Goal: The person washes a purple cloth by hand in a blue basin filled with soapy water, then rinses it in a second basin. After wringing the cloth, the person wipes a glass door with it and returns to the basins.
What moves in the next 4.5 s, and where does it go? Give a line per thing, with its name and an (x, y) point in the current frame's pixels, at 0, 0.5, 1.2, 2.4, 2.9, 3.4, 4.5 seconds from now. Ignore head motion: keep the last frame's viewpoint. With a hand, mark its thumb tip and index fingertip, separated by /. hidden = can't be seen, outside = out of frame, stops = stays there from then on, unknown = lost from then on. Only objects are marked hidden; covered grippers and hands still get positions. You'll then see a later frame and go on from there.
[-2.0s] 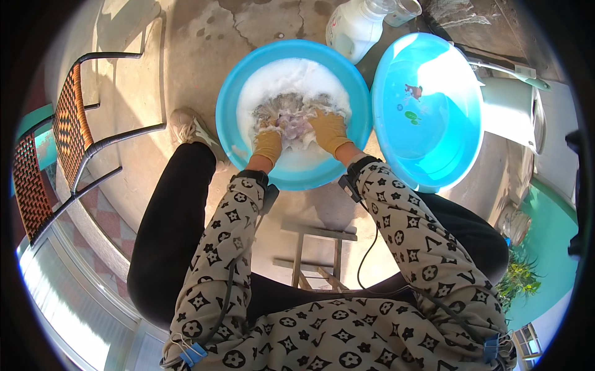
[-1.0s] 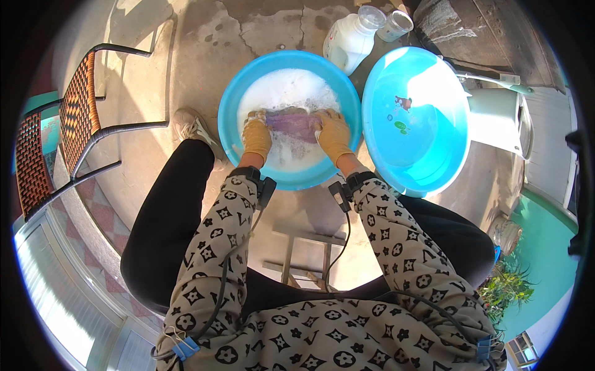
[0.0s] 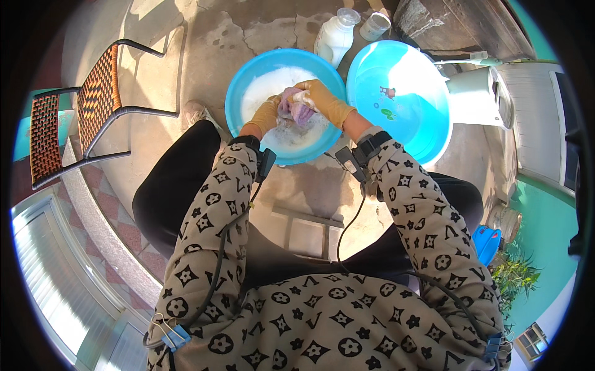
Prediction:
purple cloth: (297, 107) (309, 61) (313, 47) (314, 67) (308, 91) (312, 85) (322, 68)
left hand: (291, 122)/(289, 98) (283, 56)/(284, 51) (295, 35)/(310, 31) (321, 82)/(320, 67) (328, 82)/(328, 76) (323, 91)/(325, 74) (327, 89)/(324, 71)
right hand: (291, 99)/(289, 97) (331, 63)/(330, 56) (313, 72)/(320, 41) (334, 67)/(319, 42) (323, 80)/(310, 47) (326, 76)/(327, 68) (332, 72)/(331, 62)

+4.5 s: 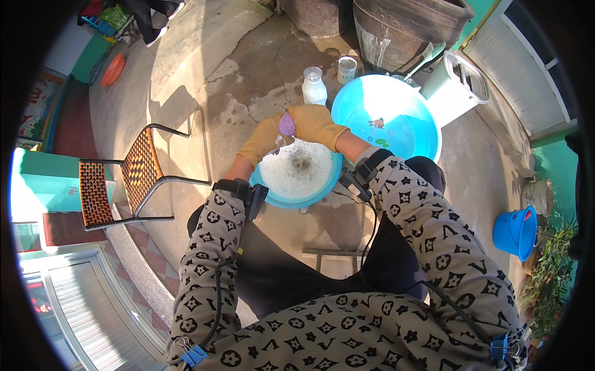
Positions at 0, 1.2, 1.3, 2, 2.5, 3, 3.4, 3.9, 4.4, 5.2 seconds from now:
purple cloth: (286, 125) (286, 123) (286, 123) (285, 123) (288, 122) (285, 124) (286, 108) (284, 107) (271, 107) (296, 90)
left hand: (292, 141)/(290, 128) (285, 122)/(281, 120) (286, 121)/(282, 117) (288, 121)/(283, 122) (285, 122)/(281, 120) (281, 129)/(273, 120) (296, 128)/(291, 120) (271, 105)/(275, 108) (236, 95)/(243, 98) (275, 124)/(276, 101)
right hand: (295, 126)/(293, 118) (290, 125)/(295, 125) (292, 124)/(293, 124) (291, 121)/(291, 118) (290, 128)/(290, 123) (285, 140)/(281, 122) (279, 113)/(282, 107) (285, 103)/(283, 103) (295, 116)/(283, 99) (319, 78)/(307, 73)

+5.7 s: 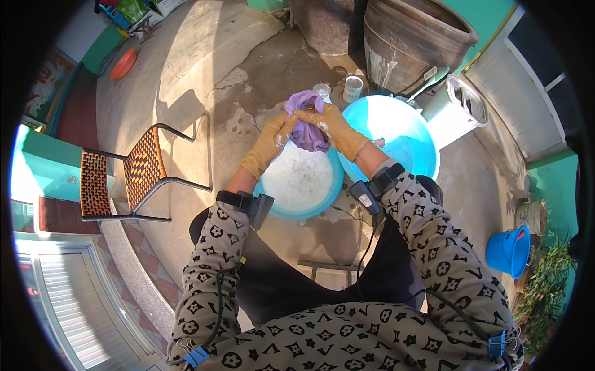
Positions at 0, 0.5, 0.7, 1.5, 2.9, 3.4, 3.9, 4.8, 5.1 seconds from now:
purple cloth: (306, 119) (288, 106) (294, 109) (283, 131) (312, 154) (312, 136) (283, 120) (301, 137) (298, 144)
left hand: (295, 120)/(302, 119) (230, 92)/(254, 91) (254, 100)/(255, 98) (261, 94)/(282, 100) (317, 127)/(324, 117) (299, 110)/(312, 113) (277, 107)/(283, 102) (291, 108)/(317, 108) (294, 118)/(311, 113)
right hand: (298, 113)/(298, 108) (329, 86)/(327, 75) (339, 82)/(336, 69) (299, 128)/(290, 104) (285, 127)/(295, 126) (321, 82)/(328, 99) (313, 100)/(315, 86) (291, 120)/(300, 116) (281, 121)/(292, 120)

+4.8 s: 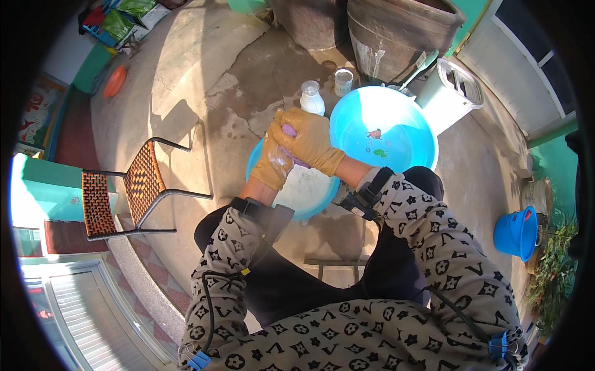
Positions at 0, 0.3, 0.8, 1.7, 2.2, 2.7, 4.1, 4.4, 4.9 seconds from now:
purple cloth: (292, 139) (290, 146) (289, 142) (289, 145) (297, 151) (308, 124) (287, 109) (270, 120) (281, 108)
left hand: (279, 112)/(305, 108) (283, 121)/(300, 114) (289, 121)/(303, 119) (297, 122)/(306, 116) (290, 122)/(304, 119) (300, 125)/(291, 92) (249, 105)/(253, 90) (264, 112)/(265, 92) (259, 106)/(258, 91)
right hand: (280, 123)/(288, 118) (270, 126)/(281, 124) (275, 122)/(287, 124) (274, 130)/(285, 128) (269, 129)/(284, 128) (320, 68)/(309, 89) (297, 97)/(289, 97) (288, 102)/(283, 101) (300, 94)/(296, 98)

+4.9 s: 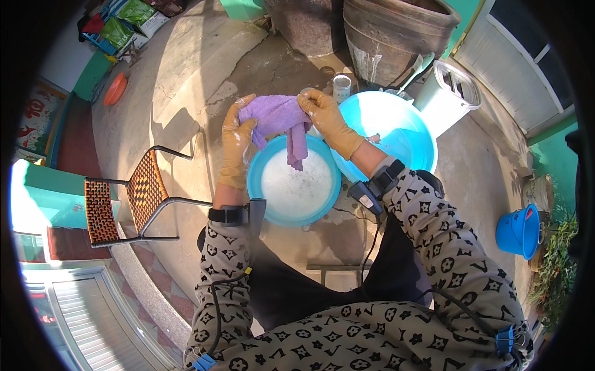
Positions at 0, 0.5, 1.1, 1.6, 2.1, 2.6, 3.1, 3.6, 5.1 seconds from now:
purple cloth: (279, 117) (266, 134) (295, 145) (304, 167) (304, 161) (302, 163) (303, 170) (302, 171) (286, 137)
left hand: (257, 115)/(256, 100) (253, 113)/(269, 118) (281, 119)/(304, 117) (313, 141)/(310, 125) (302, 135)/(309, 127) (308, 142)/(308, 129) (295, 135)/(306, 128) (292, 124)/(307, 123) (291, 149)/(296, 138)
right hand: (297, 102)/(294, 106) (271, 135)/(285, 134) (269, 132)/(281, 138) (274, 124)/(286, 136) (277, 122)/(288, 133) (272, 129)/(283, 136) (271, 135)/(281, 140) (275, 124)/(288, 132) (265, 140)/(282, 138)

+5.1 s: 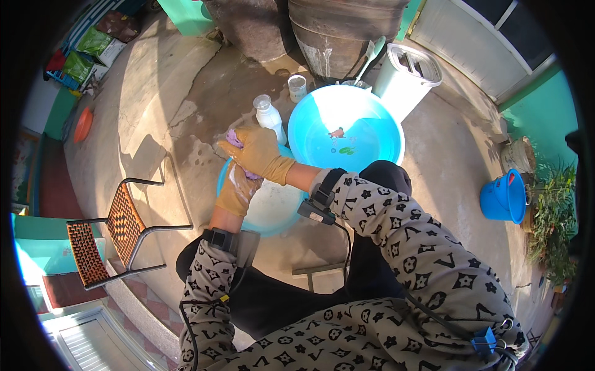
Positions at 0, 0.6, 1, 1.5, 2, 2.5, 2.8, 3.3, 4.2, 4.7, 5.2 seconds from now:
purple cloth: (242, 151) (247, 153) (242, 133) (221, 132) (245, 152) (242, 144) (249, 135) (235, 134) (248, 127) (265, 168) (264, 178)
left hand: (250, 162)/(253, 149) (233, 141)/(246, 133) (211, 132)/(230, 121) (183, 134)/(194, 118) (219, 134)/(235, 129) (220, 139)/(238, 133) (228, 136)/(242, 133) (211, 134)/(217, 124) (229, 128)/(229, 123) (233, 138)/(251, 133) (243, 140)/(258, 134)
right hand: (219, 160)/(236, 154) (222, 153)/(236, 153) (252, 106)/(253, 115) (239, 136)/(231, 119) (228, 143)/(243, 145) (221, 152)/(232, 153) (231, 138)/(243, 142) (240, 114)/(238, 111) (256, 97)/(250, 87) (224, 142)/(241, 146) (228, 143)/(240, 147)

